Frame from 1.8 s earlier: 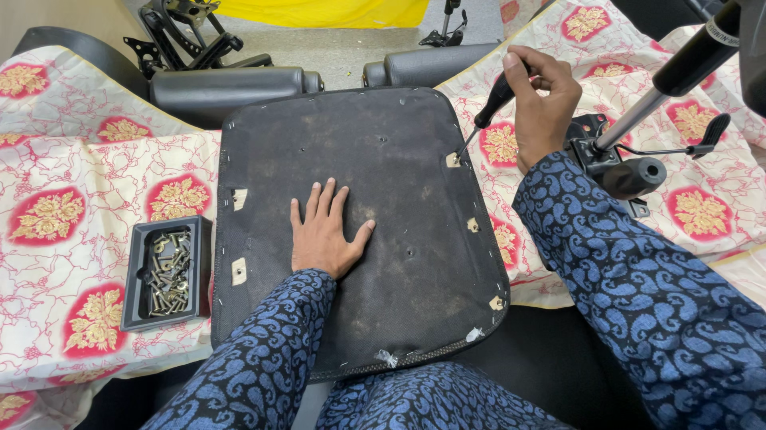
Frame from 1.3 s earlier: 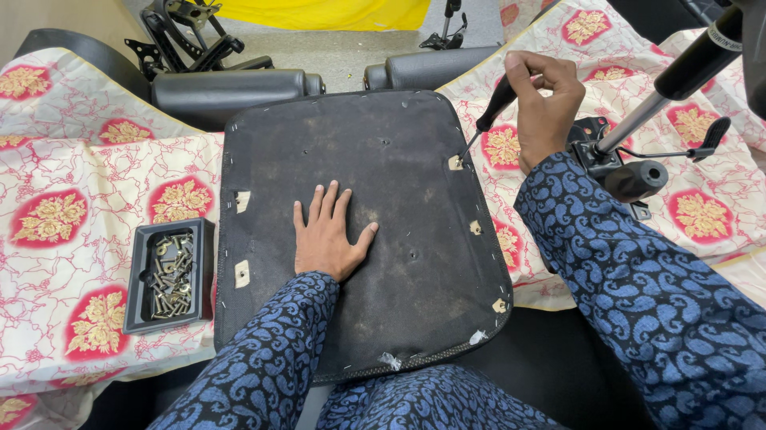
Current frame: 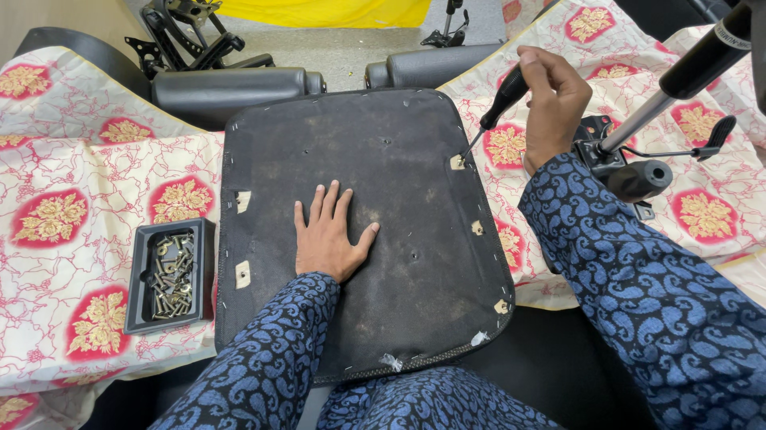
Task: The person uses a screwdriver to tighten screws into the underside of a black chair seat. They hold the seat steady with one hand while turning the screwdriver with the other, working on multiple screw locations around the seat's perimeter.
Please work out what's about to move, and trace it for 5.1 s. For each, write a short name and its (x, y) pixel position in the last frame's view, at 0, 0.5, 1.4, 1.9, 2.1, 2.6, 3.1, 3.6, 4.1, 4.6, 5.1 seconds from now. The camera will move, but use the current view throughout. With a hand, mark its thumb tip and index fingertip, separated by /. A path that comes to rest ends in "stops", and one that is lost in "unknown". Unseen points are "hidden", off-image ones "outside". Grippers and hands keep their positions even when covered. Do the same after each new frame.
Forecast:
short black-handled screwdriver: (491, 119) (491, 120) (489, 116) (490, 120) (490, 119) (491, 119) (484, 120) (487, 118) (493, 119) (491, 138) (508, 142)
small metal screw: (462, 161) (462, 161) (462, 160) (462, 162) (461, 162) (460, 161) (460, 162) (462, 161) (462, 160) (455, 178) (452, 178)
right hand: (527, 64)/(522, 51) (526, 63)/(521, 51) (514, 56)/(512, 48) (518, 56)/(518, 47) (515, 61)/(521, 44) (516, 64)/(520, 50) (507, 67)/(506, 52) (504, 66)/(510, 49) (515, 66)/(524, 49) (511, 79)/(517, 68) (554, 103)/(569, 91)

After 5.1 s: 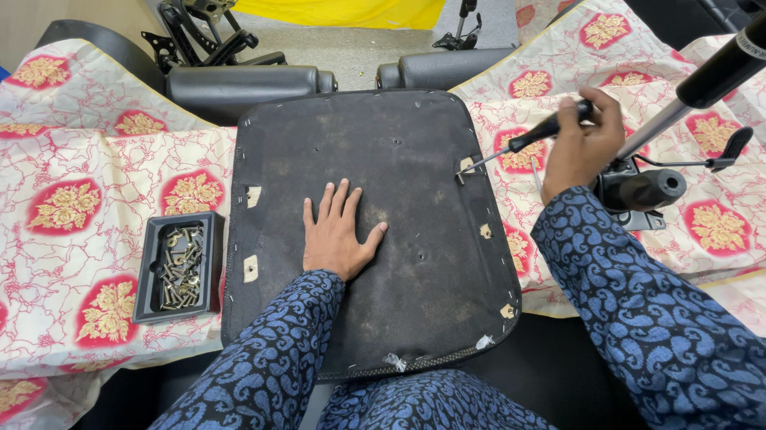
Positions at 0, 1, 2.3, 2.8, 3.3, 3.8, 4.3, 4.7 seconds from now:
short black-handled screwdriver: (518, 143) (527, 183) hidden (510, 196) stops
small metal screw: (460, 178) (474, 155) (470, 165) (438, 206) (435, 215) (397, 217) hidden hidden
left hand: (383, 227)/(356, 188) (383, 227)/(355, 188) (386, 224)/(358, 188) (436, 207)/(432, 218) (431, 216)/(432, 216) (385, 220)/(384, 212) (162, 254)/(154, 252) (176, 239)/(165, 237)
right hand: (566, 105)/(582, 93) (551, 198)/(557, 196) (471, 166)/(470, 161) (440, 209)/(442, 198) (444, 221)/(441, 205) (427, 227)/(426, 213) (428, 240)/(425, 235) (426, 246)/(425, 238)

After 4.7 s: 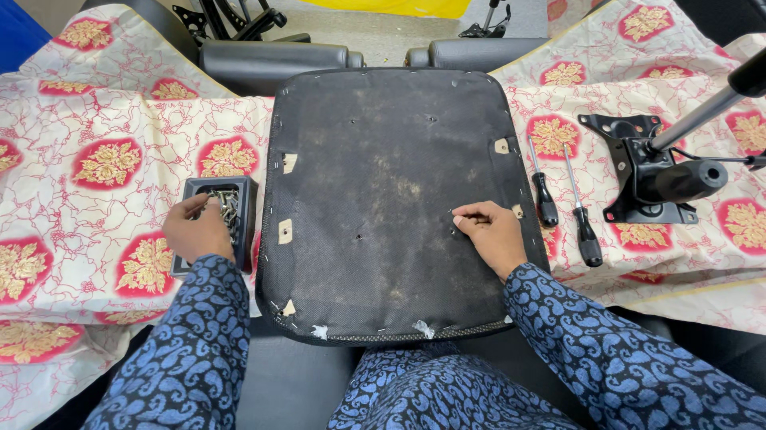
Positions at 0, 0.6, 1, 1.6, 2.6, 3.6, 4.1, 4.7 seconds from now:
left hand: (216, 200)/(205, 197) (384, 225)/(364, 194) (388, 232)/(366, 199) (389, 231)/(367, 200) (378, 227)/(360, 197) (233, 247)/(211, 222) (235, 240)/(223, 224) (241, 237)/(233, 202)
right hand: (456, 220)/(455, 213) (458, 221)/(457, 214) (459, 222)/(457, 217) (458, 221)/(455, 217) (442, 211)/(440, 207) (403, 214)/(419, 221) stops

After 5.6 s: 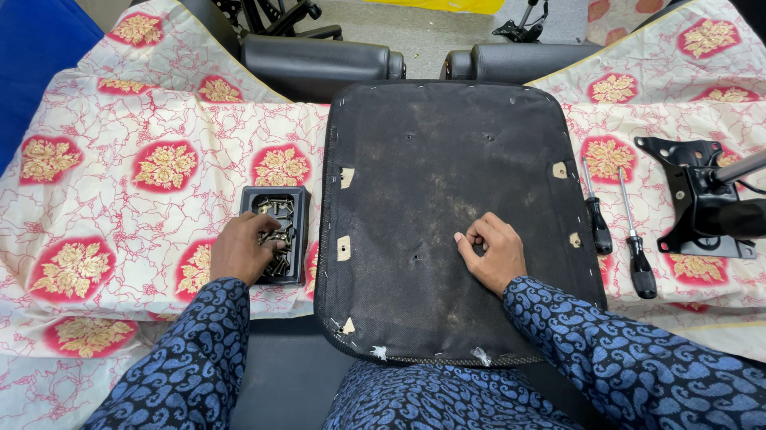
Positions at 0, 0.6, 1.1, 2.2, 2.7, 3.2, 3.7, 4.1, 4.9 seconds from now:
small metal screw: hidden hidden hidden (302, 245) (327, 232) (337, 234) (341, 241) stops
left hand: (281, 243)/(274, 232) (275, 239)/(270, 226) (272, 232)/(267, 226) (296, 239)/(302, 235) (335, 236)/(328, 229) (345, 237)/(339, 228) (349, 247)/(329, 210) (349, 246)/(316, 204) (347, 250)/(334, 228)
right hand: (458, 236)/(473, 246) (458, 235)/(472, 246) (457, 235)/(472, 247) (459, 232)/(474, 243) (460, 232)/(475, 243) (461, 233)/(474, 243) (374, 239)/(370, 225) (345, 242)/(339, 233) (343, 243)/(350, 225)

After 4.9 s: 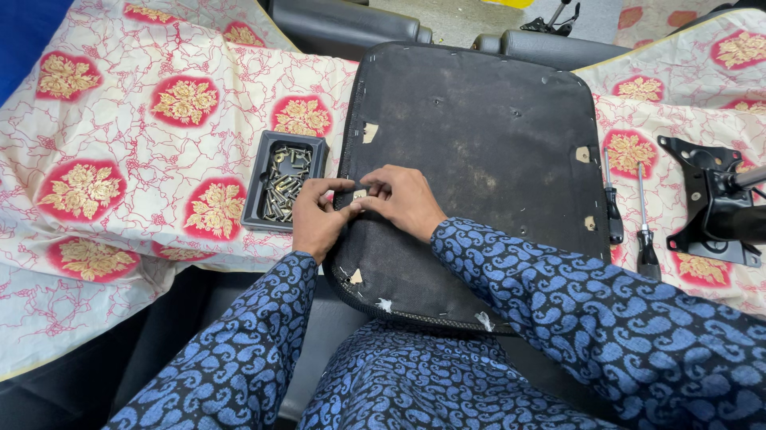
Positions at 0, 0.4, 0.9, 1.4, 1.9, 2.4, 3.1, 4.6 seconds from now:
short black-handled screwdriver: (610, 196) (610, 196) (610, 196) (610, 200) (641, 139) (437, 174) (420, 172) (417, 164)
left hand: (360, 210)/(350, 188) (363, 207)/(353, 200) stops
right hand: (358, 200)/(366, 185) (545, 155)/(549, 159) (620, 224)/(636, 223) (600, 217)/(617, 218) (643, 148)/(646, 149) (433, 138)/(451, 100) (402, 168)/(425, 108) (402, 157)/(432, 98)

